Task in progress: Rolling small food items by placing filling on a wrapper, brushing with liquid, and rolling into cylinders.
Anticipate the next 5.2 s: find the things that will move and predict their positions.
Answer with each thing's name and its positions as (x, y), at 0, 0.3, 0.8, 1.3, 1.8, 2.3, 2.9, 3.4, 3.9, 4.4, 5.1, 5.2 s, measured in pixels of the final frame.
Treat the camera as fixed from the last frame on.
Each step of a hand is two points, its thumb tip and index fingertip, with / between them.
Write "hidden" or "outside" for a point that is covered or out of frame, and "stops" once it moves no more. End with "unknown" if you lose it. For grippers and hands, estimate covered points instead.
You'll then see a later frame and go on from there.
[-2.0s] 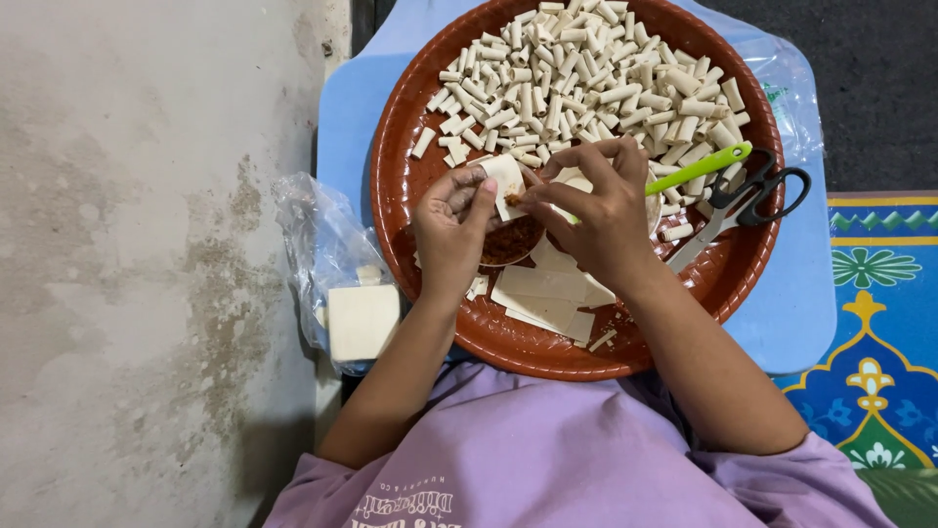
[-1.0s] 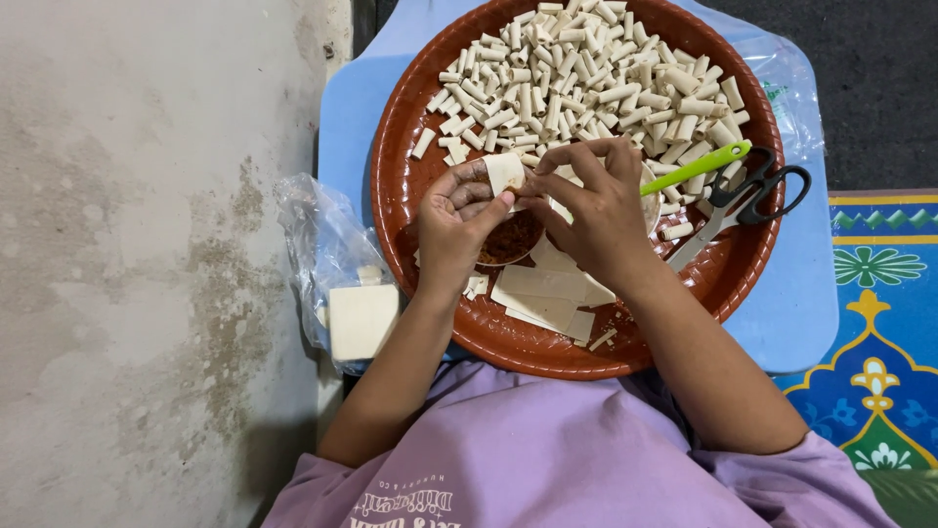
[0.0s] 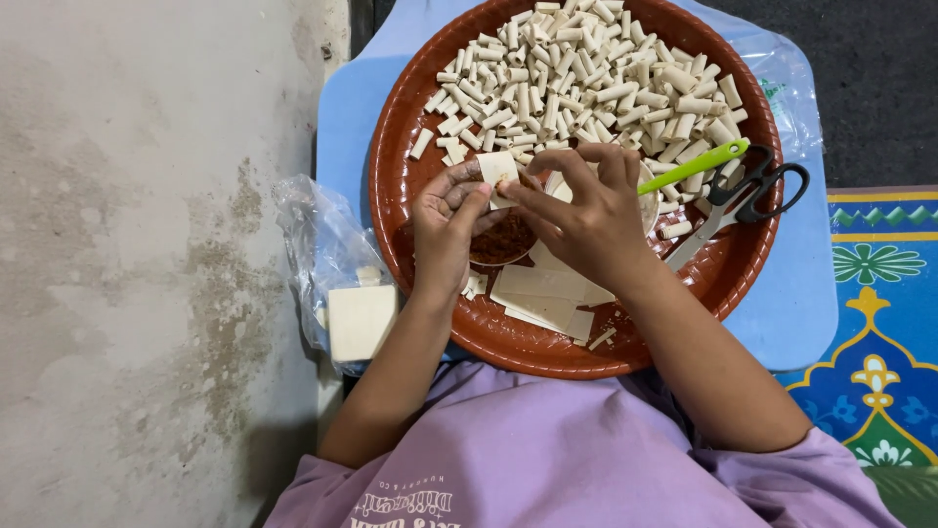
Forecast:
small cream pastry wrapper: (498, 173) (502, 174) (513, 173) (505, 175) (505, 178) (518, 175) (511, 183) (506, 189) (512, 182) (512, 188) (505, 186) (516, 171)
left hand: (483, 184)/(480, 163) (484, 186)/(482, 164) (516, 198)/(495, 166) (500, 191)/(486, 171) (495, 190)/(482, 179) (513, 193)/(497, 182) (504, 190)/(494, 192) (493, 193)/(501, 181) (507, 202)/(472, 148) (504, 200)/(474, 152) stops
right hand: (517, 192)/(515, 192) (520, 189)/(520, 192) (525, 196)/(527, 186) (520, 203)/(523, 194) (525, 195)/(517, 192) (525, 189)/(558, 156) (523, 197)/(533, 171) (523, 196)/(525, 173) (527, 193)/(534, 167) (531, 190)/(543, 147) (521, 195)/(515, 172) (519, 196)/(516, 172)

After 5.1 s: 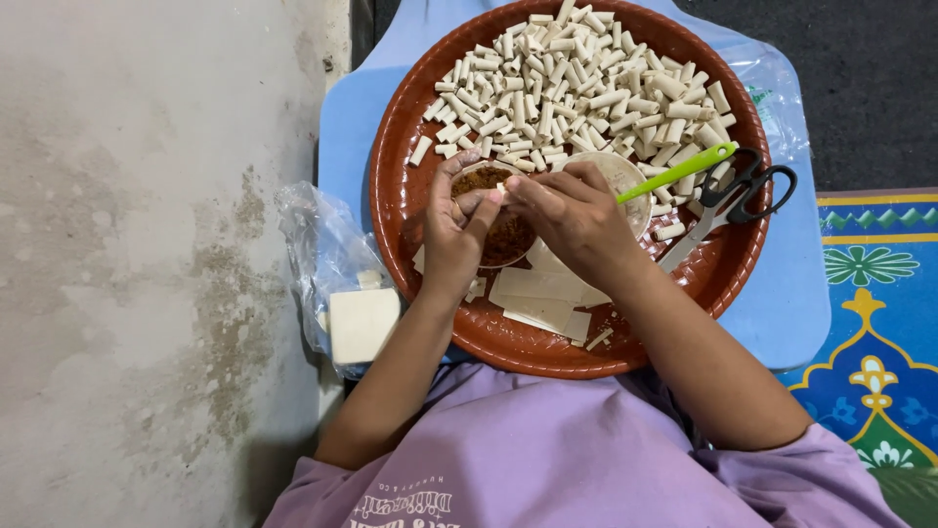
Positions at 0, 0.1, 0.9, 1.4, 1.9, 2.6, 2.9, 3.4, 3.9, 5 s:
small cream pastry wrapper: (503, 189) (513, 174) (518, 179) (506, 187) (513, 181) (515, 202) (515, 204) (513, 182) (516, 187) (528, 201)
green silicone pastry brush: (655, 182) (655, 182) (655, 182) (655, 182) (655, 182) (655, 182) (655, 182) (655, 182) (651, 180) (697, 167)
left hand: (495, 196)/(474, 153) (499, 197)/(476, 153) (502, 200)/(456, 152) (485, 189)/(458, 158) (498, 198)/(442, 154) (520, 214)/(461, 150) (516, 206)/(457, 146) (499, 196)/(450, 153) (506, 203)/(447, 145) (509, 210)/(466, 153)
right hand: (519, 197)/(513, 175) (517, 198)/(514, 174) (518, 202)/(540, 148) (518, 201)/(523, 160) (516, 204)/(542, 143) (517, 222)/(514, 165) (513, 222)/(515, 162) (527, 190)/(583, 120) (675, 137)/(787, 96) (769, 148)/(752, 140)

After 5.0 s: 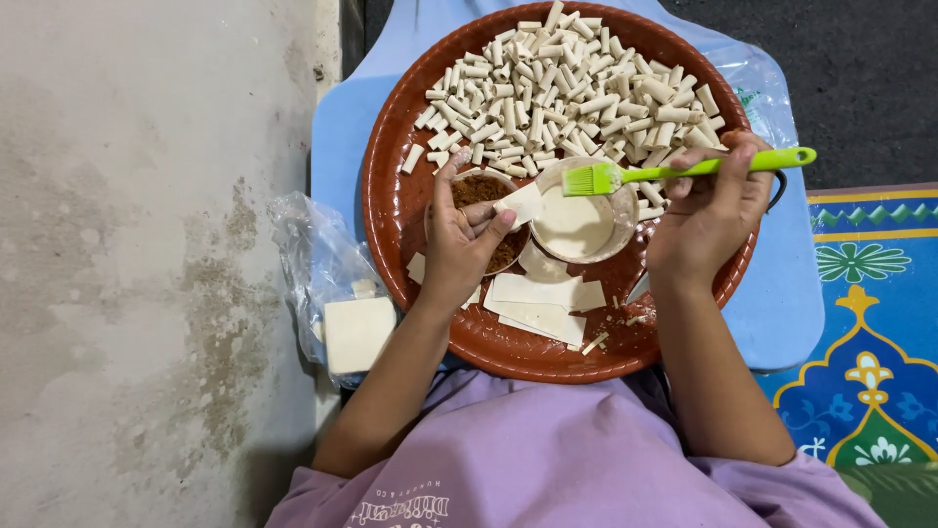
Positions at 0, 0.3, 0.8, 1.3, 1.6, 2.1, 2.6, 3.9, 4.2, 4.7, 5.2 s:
green silicone pastry brush: (686, 169) (638, 172) (664, 169) (644, 178) stops
left hand: (501, 214)/(457, 157) (515, 215)/(471, 151) (512, 214)/(474, 154) (516, 213)/(480, 152) (515, 209)/(480, 150) (503, 206)/(473, 159) (507, 211)/(457, 157) (497, 209)/(439, 160) (508, 212)/(458, 162) (494, 204)/(459, 162) (490, 204)/(446, 164)
right hand: (756, 149)/(740, 141) (698, 146)/(681, 138) (721, 149)/(706, 139) (657, 159)/(738, 113) (551, 212)/(552, 208) (524, 210)/(534, 173) (527, 209)/(543, 175) (526, 216)/(561, 158) (523, 216)/(556, 161) (535, 209)/(554, 162) (532, 207)/(538, 172)

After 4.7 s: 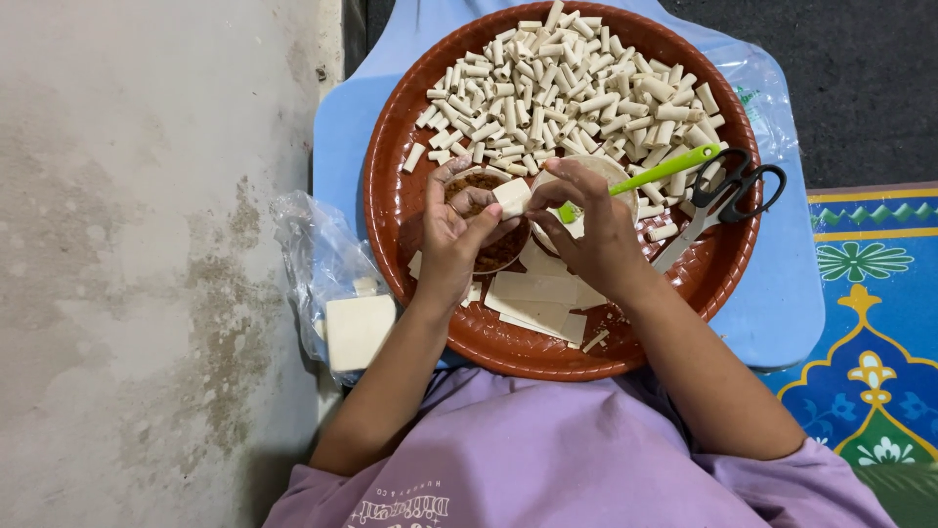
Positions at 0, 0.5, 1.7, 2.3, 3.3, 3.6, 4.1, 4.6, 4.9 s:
small cream pastry wrapper: (511, 198) (514, 197) (512, 195) (519, 190) (521, 194) (531, 204) stops
left hand: (496, 203)/(461, 161) (492, 203)/(447, 163) (495, 199)/(454, 162) (515, 209)/(443, 153) (513, 208)/(452, 156) (531, 221)/(466, 154) (518, 213)/(455, 157) stops
right hand: (536, 208)/(556, 160) (534, 206)/(540, 171) (523, 213)/(527, 185) (532, 204)/(542, 175) (532, 207)/(592, 134) stops

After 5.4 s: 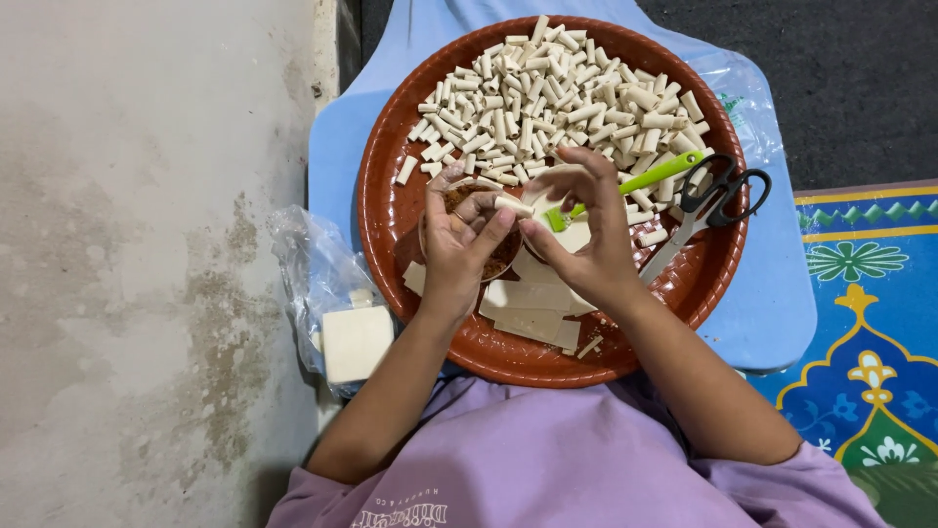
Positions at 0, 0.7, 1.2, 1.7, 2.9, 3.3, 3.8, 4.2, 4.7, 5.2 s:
small cream pastry wrapper: (529, 299) (529, 299) (529, 299) (529, 299) (529, 299) (551, 296) (543, 299) (494, 206) (478, 195) (473, 188)
left hand: (505, 213)/(458, 166) (506, 206)/(452, 166) (500, 200)/(447, 164) (486, 192)/(439, 162) (490, 193)/(449, 139) (510, 295)/(526, 290) (534, 307)/(543, 288) (485, 204)/(501, 202) (464, 188)/(473, 204) (453, 179)/(460, 194)
right hand: (518, 224)/(562, 151) (538, 238)/(505, 187) (542, 231)/(504, 183) (548, 232)/(500, 186) (585, 203)/(560, 177) (600, 194)/(595, 161) (606, 190)/(611, 164) (563, 206)/(504, 178) (536, 213)/(481, 187) (529, 213)/(488, 191)

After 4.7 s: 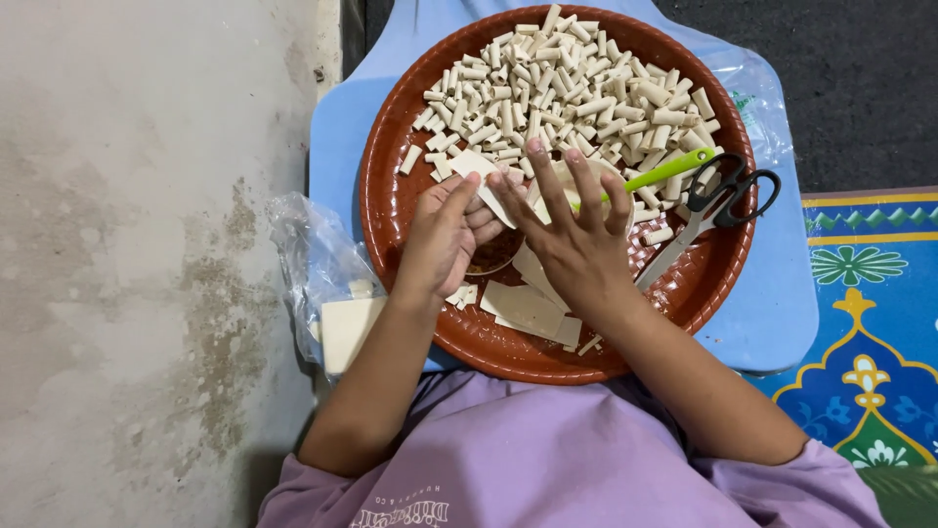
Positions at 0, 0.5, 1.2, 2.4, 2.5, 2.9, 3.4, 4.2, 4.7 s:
small cream pastry wrapper: (487, 185) (480, 177) (484, 172) (433, 177) (433, 177) (461, 186) (465, 188) (469, 192) (475, 192)
left hand: (472, 176)/(481, 194) (460, 167)/(467, 183) (467, 152)/(484, 165) (406, 184)/(407, 174) (409, 185)/(409, 174) (435, 183)/(446, 176) (438, 188)/(451, 182) (438, 187)/(452, 179) (458, 199)/(466, 189)
right hand: (544, 205)/(491, 176) (538, 205)/(497, 180) (568, 198)/(532, 202) (502, 208)/(514, 200) (503, 207)/(511, 198) (496, 193)/(496, 190) (495, 198)/(500, 196) (493, 208)/(501, 202) (498, 209)/(506, 207)

